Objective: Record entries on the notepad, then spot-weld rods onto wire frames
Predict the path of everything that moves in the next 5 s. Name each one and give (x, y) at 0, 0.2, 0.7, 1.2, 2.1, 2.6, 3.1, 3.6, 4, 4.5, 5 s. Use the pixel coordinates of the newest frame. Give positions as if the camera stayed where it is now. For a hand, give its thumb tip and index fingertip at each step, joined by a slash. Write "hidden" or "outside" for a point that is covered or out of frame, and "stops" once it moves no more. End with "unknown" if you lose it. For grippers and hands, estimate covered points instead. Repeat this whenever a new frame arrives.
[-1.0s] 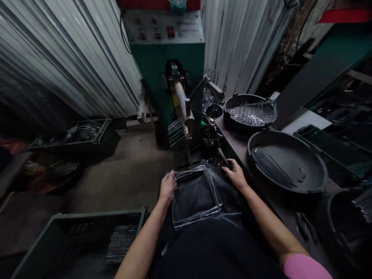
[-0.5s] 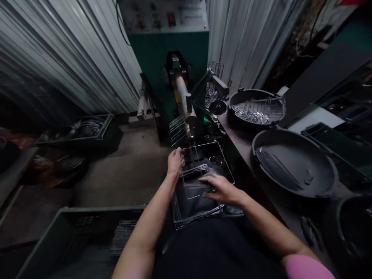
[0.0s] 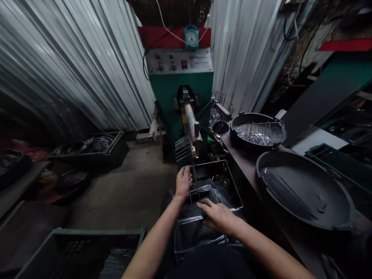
rectangular wire frame: (216, 188) (218, 188) (220, 183) (220, 178) (209, 180) (204, 180) (206, 189) (203, 185) (203, 181) hidden hidden
bundle of thin metal rods: (201, 218) (202, 218) (203, 211) (215, 200) (248, 188) (230, 189) (219, 216) (216, 208) (213, 202) (242, 183) (252, 187)
left hand: (190, 167)/(191, 169) (198, 176)/(191, 168) (200, 171)/(193, 163) (200, 167)/(197, 162) (197, 178)/(197, 179) (190, 179)/(190, 179) (191, 185)/(193, 187) (188, 184)/(190, 186) (188, 180)/(189, 182) unknown
right hand: (206, 223)/(196, 204) (205, 224)/(197, 205) (206, 216)/(197, 199) (205, 208)/(198, 193) (248, 180)/(245, 177) (230, 192)/(231, 189) (218, 222)/(205, 202) (212, 214)/(202, 199) (209, 207)/(201, 194) (239, 188)/(236, 185) (246, 184)/(243, 184)

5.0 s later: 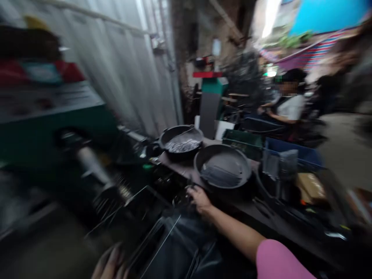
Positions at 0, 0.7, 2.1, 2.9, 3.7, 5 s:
rectangular wire frame: hidden (129, 251) (123, 253) (142, 219) (153, 229) (145, 239)
bundle of thin metal rods: (192, 191) (165, 239) (169, 236) (170, 208) (157, 219) (158, 203)
right hand: (187, 191)/(186, 193) (171, 248)/(148, 236) (167, 250)/(147, 244) (162, 225)/(161, 226) (157, 220)/(152, 219) (152, 204)/(143, 204)

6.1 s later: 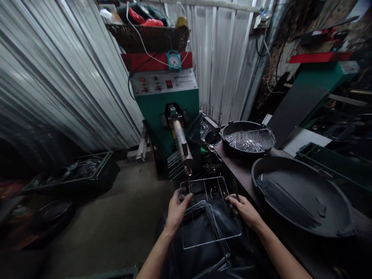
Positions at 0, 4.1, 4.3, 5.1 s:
bundle of thin metal rods: (234, 203) hidden hidden (241, 199)

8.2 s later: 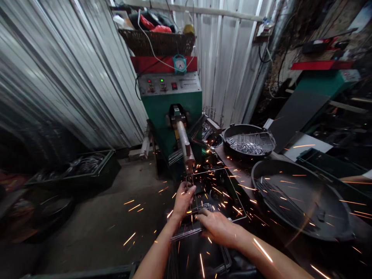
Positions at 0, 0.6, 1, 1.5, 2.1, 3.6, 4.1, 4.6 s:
rectangular wire frame: (216, 197) (214, 196) (211, 197) (212, 197) (203, 194) (197, 158) (195, 170) (193, 186)
bundle of thin metal rods: (203, 228) (199, 225) (209, 210) (258, 213) (245, 202) hidden (224, 185) (229, 190)
left hand: (194, 186)/(196, 189) (195, 186)/(194, 187) (196, 193)/(196, 196) (195, 194)/(196, 197) (188, 193)/(189, 194) (185, 156)/(183, 159) unknown
right hand: (204, 234)/(194, 218) (202, 231)/(193, 215) (218, 215)/(210, 208) (254, 208)/(252, 204) (241, 199)/(240, 197) unknown

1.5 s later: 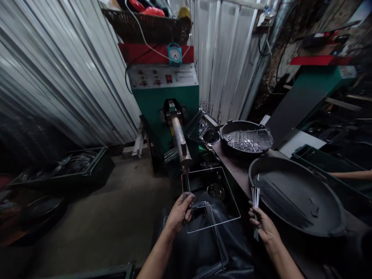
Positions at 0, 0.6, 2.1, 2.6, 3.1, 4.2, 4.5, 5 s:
rectangular wire frame: (210, 198) (200, 194) (194, 156) (192, 169) (190, 186) (197, 204) (196, 202) (191, 203)
bundle of thin metal rods: (256, 211) (243, 200) hidden (222, 183) (228, 189) (202, 231) (203, 226) (228, 218)
left hand: (192, 195)/(193, 198) (185, 194)/(186, 195) (182, 155)/(179, 158) unknown
right hand: (252, 206)/(250, 202) (239, 197)/(238, 195) unknown

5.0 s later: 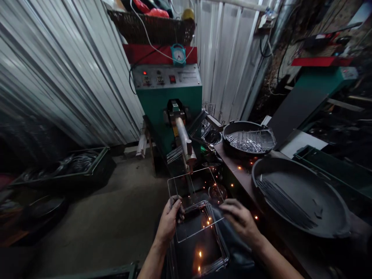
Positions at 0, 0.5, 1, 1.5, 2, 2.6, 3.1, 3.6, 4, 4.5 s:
rectangular wire frame: (195, 202) (183, 167) (182, 163) (178, 163) (185, 181) (183, 211) (182, 210) (181, 197) (179, 174) (173, 163)
bundle of thin metal rods: (232, 217) (234, 202) (227, 205) (223, 201) (206, 191) (209, 229) (209, 225) (205, 211) (203, 165) hidden
left hand: (181, 200)/(181, 198) (171, 166)/(169, 167) (170, 164)/(169, 166) (168, 163)/(167, 166) (171, 176)/(170, 176) (165, 207)/(165, 205) (165, 207)/(165, 205) (165, 197)/(164, 195) (164, 172)/(163, 172) (160, 163)/(159, 164)
right hand: (224, 211)/(218, 205) (231, 195)/(230, 193) (228, 210)/(227, 206) (224, 210)/(222, 207) (209, 201)/(204, 181) (211, 235)/(196, 213) (211, 232)/(197, 214) (208, 218)/(200, 196) (193, 165)/(195, 167) (185, 159)/(186, 161)

